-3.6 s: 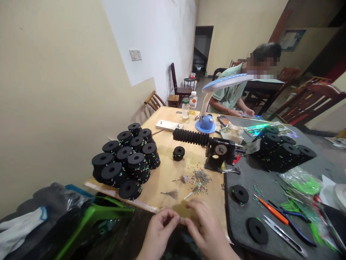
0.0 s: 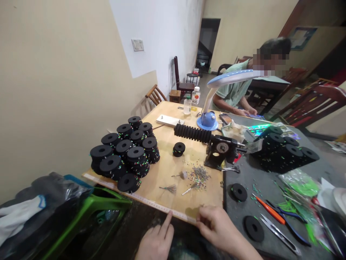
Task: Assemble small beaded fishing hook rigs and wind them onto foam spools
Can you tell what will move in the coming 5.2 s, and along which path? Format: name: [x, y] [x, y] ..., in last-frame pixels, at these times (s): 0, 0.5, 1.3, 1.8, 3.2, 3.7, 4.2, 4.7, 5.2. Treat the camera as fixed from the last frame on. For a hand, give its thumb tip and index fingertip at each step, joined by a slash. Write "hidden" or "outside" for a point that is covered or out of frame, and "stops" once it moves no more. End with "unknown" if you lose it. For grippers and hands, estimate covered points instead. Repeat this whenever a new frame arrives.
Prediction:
thin beaded fishing line rig: [185, 217] [187, 219] [189, 220] [192, 221] [216, 232] [216, 230] [213, 228] [215, 223] [222, 228]
left hand: [163, 232]/[169, 228] [164, 232]/[168, 231] [165, 232]/[169, 231] [176, 229]/[180, 227] [218, 232]/[208, 239] [216, 227]/[207, 233] [211, 225]/[205, 231] [209, 220]/[203, 226] [223, 234]/[225, 228]
right hand: [202, 223]/[198, 229] [209, 225]/[204, 231] [212, 229]/[207, 230] [214, 230]/[208, 234] [223, 238]/[221, 242] [228, 236]/[221, 236] [221, 231]/[218, 235] [230, 232]/[222, 225] [228, 230]/[218, 224]

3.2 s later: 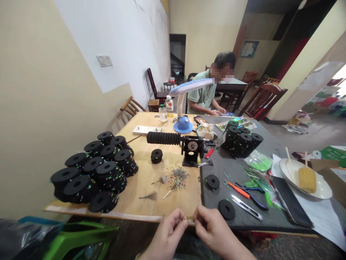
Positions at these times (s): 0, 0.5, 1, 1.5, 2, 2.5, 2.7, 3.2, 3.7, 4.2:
thin beaded fishing line rig: [190, 220] [191, 219] [187, 218] [188, 212] [194, 214] [200, 215] stops
left hand: [190, 218]/[184, 228] [186, 215]/[183, 224] [183, 214]/[180, 223] [182, 211]/[180, 219] [195, 219]/[196, 213] [198, 217]/[197, 220] [201, 217]/[197, 222] [198, 218]/[195, 223] [200, 213]/[196, 220] [200, 214]/[195, 222]
right hand: [198, 224]/[196, 228] [202, 221]/[196, 223] [195, 218]/[193, 222] [200, 215]/[193, 212] [198, 214]/[189, 212] [209, 216]/[204, 221] [209, 218]/[206, 223] [209, 216]/[209, 223] [208, 214]/[206, 221] [211, 218]/[211, 221]

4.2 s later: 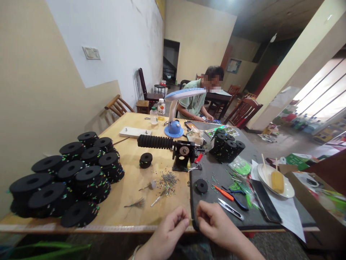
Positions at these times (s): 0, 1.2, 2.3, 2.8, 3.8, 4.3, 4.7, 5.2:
black foam spool: hidden hidden hidden hidden [217, 214] [201, 240] [206, 243] [200, 243]
thin beaded fishing line rig: [193, 220] [192, 221] [193, 220] [191, 222] hidden hidden hidden [202, 232]
right hand: [201, 222]/[201, 225] [197, 222]/[193, 225] [198, 223]/[194, 226] [197, 223]/[193, 226] [214, 210]/[217, 210] [205, 222]/[193, 221] unknown

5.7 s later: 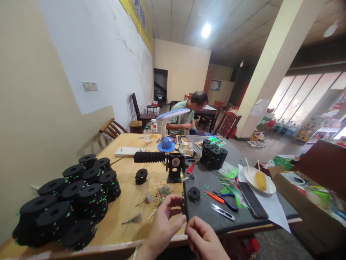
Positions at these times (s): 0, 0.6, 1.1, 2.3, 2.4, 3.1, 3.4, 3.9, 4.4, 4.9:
black foam spool: [184, 208] [188, 234] [186, 241] [181, 244] [181, 244] [182, 246] [185, 245] [185, 245] [186, 244] [188, 250]
thin beaded fishing line rig: [187, 228] [189, 233] [190, 239] hidden hidden hidden hidden [191, 240] stops
left hand: [184, 218]/[182, 201] [183, 237]/[188, 234] [181, 237]/[185, 232] [183, 238]/[181, 237] [182, 237]/[181, 237] [188, 238]/[187, 238] [186, 236]/[187, 236] [187, 238]/[187, 237] [185, 238]/[187, 227] [189, 254]/[190, 234]
right hand: [186, 224]/[190, 235] [193, 232]/[193, 238] [192, 234]/[191, 235] [189, 249]/[185, 242] [187, 249]/[184, 242] [184, 251]/[184, 251] [186, 250]/[185, 246] [193, 241]/[193, 250] [193, 238]/[191, 245] [192, 239]/[190, 247]

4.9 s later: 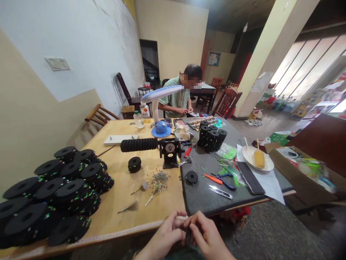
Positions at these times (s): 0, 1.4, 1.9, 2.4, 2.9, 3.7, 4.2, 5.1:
black foam spool: [185, 234] [186, 233] [181, 230] [164, 227] [155, 224] [154, 222] [156, 226] [159, 229]
thin beaded fishing line rig: [188, 225] [187, 227] [183, 230] [167, 227] [159, 224] [159, 221] [162, 224] [164, 226]
left hand: [187, 238]/[188, 218] [187, 233]/[186, 227] [181, 227]/[177, 228] [163, 226]/[162, 223] [155, 225]/[154, 221] [155, 224]/[154, 215] [158, 229]/[157, 218] [163, 235]/[162, 219]
right hand: [190, 224]/[188, 230] [188, 224]/[188, 233] [200, 222]/[204, 237] [183, 201]/[182, 205] [171, 189]/[168, 190] [162, 219]/[162, 224] [164, 222]/[163, 227] [163, 225]/[164, 231]

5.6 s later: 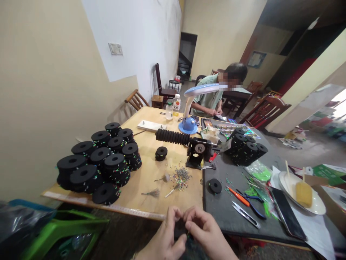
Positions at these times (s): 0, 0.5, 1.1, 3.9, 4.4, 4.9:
black foam spool: [181, 230] [180, 228] [180, 227] [162, 152] [176, 181] [191, 219]
left hand: [181, 236]/[182, 219] [183, 230]/[182, 218] [185, 225]/[182, 217] [165, 155]/[161, 148] [176, 185]/[171, 174] [188, 210]/[185, 199]
right hand: [185, 223]/[188, 229] [190, 228]/[188, 236] [189, 233]/[188, 239] unknown

